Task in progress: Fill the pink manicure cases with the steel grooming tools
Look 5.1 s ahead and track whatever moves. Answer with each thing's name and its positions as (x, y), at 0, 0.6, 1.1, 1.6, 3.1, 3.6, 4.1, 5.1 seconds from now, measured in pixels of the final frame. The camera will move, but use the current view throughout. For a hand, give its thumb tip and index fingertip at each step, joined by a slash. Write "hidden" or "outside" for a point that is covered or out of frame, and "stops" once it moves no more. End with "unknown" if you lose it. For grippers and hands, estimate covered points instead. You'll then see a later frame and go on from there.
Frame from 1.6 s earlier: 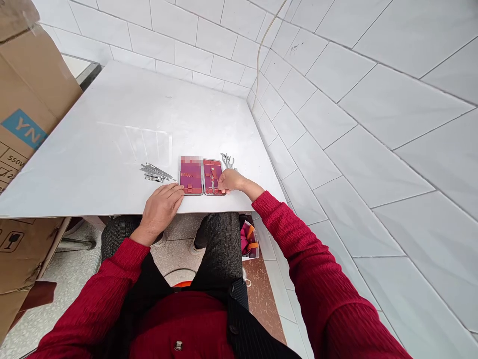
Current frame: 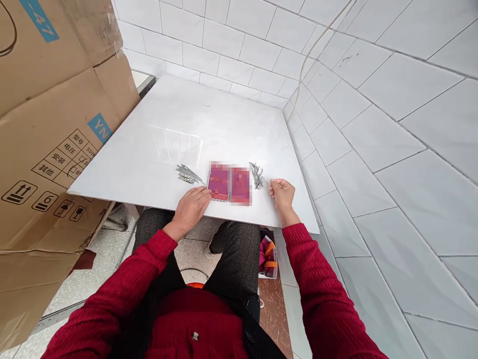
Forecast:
large steel nail clipper: (186, 179) (186, 179) (186, 179) (186, 179) hidden hidden hidden (218, 195)
left hand: (209, 200)/(214, 198) (210, 200)/(212, 199) (207, 204)/(214, 199) (202, 208)/(208, 207) (202, 210)/(209, 204) (202, 210)/(208, 205) (203, 210)/(208, 204) (205, 204)/(212, 198)
right hand: (268, 175)/(271, 183) (194, 181)/(191, 183) (190, 176)/(187, 176) (187, 182)/(189, 184) (186, 186)/(188, 188) (185, 185)/(189, 189) (189, 187)/(190, 186) (226, 198)/(224, 196)

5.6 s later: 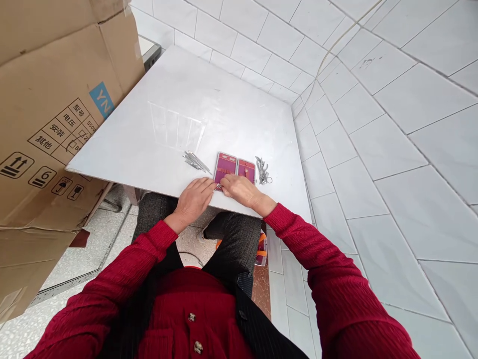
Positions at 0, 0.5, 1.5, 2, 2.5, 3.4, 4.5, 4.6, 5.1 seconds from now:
small steel nail clipper: (191, 164) (191, 164) (193, 166) (214, 167) (227, 183) (222, 183) hidden hidden (222, 185)
right hand: (223, 187)/(223, 188) (220, 188)/(219, 190) (195, 170)/(196, 167) (220, 170)/(218, 169) (235, 187)/(233, 184) (221, 181)/(218, 180) (200, 160)/(200, 166) stops

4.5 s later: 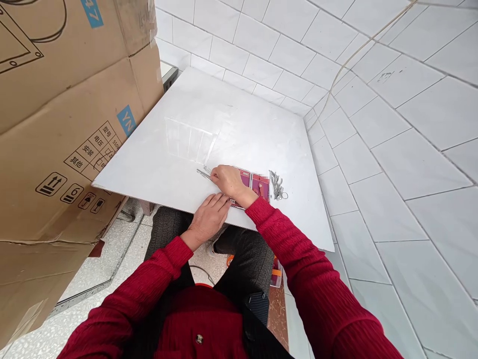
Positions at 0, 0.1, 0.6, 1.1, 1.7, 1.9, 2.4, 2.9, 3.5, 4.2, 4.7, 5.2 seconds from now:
slim steel manicure pick: hidden hidden hidden hidden hidden hidden (205, 174) (210, 171) (239, 173) (237, 169) (237, 170) (234, 174)
right hand: (215, 175)/(215, 180) (215, 174)/(216, 179) (215, 176)/(216, 176) (211, 177)/(210, 181) (205, 177)/(207, 181) (205, 176)/(206, 180) (207, 174)/(208, 178) (212, 175)/(210, 176) (239, 178)/(234, 167) (238, 170)/(235, 163) (236, 171)/(234, 166) (239, 170)/(233, 172)

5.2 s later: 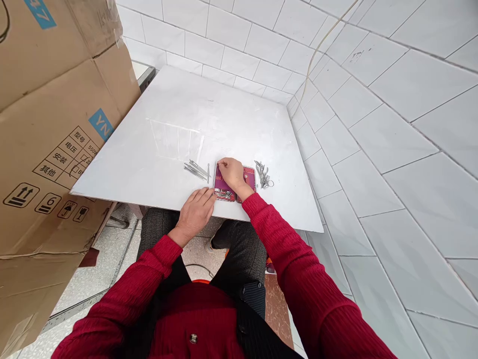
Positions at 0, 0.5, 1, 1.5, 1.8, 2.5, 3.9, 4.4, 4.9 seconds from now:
thin steel cuticle tool: hidden hidden hidden hidden hidden (199, 171) (201, 161) (217, 162) (222, 165)
right hand: (222, 165)/(217, 167) (222, 170)/(217, 170) (215, 170)/(213, 172) (203, 172)/(202, 176) (201, 172)/(200, 175) (203, 168)/(202, 174) (203, 165)/(203, 167) (217, 169)/(214, 155) (221, 165)/(219, 155)

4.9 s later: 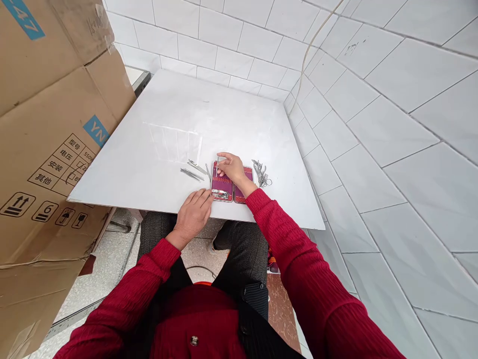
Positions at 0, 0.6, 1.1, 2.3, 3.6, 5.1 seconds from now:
thin steel cuticle tool: (219, 166) (218, 170) (218, 171) (215, 165) hidden (217, 176)
flat steel grooming tool: (196, 174) (196, 174) (196, 174) (196, 174) (193, 175) (221, 169)
right hand: (218, 166)/(216, 156) (221, 165)/(214, 164) (222, 170)/(214, 168) (219, 161)/(216, 166) (195, 173)/(197, 177) (221, 164)/(220, 154)

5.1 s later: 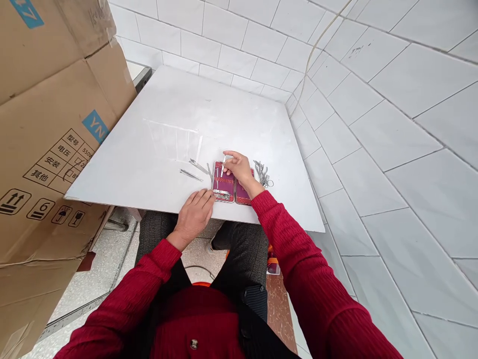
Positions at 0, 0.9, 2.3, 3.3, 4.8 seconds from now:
right hand: (223, 164)/(222, 154) (221, 167)/(219, 158) (210, 170)/(207, 173) (201, 176)/(201, 179) (201, 172)/(202, 176)

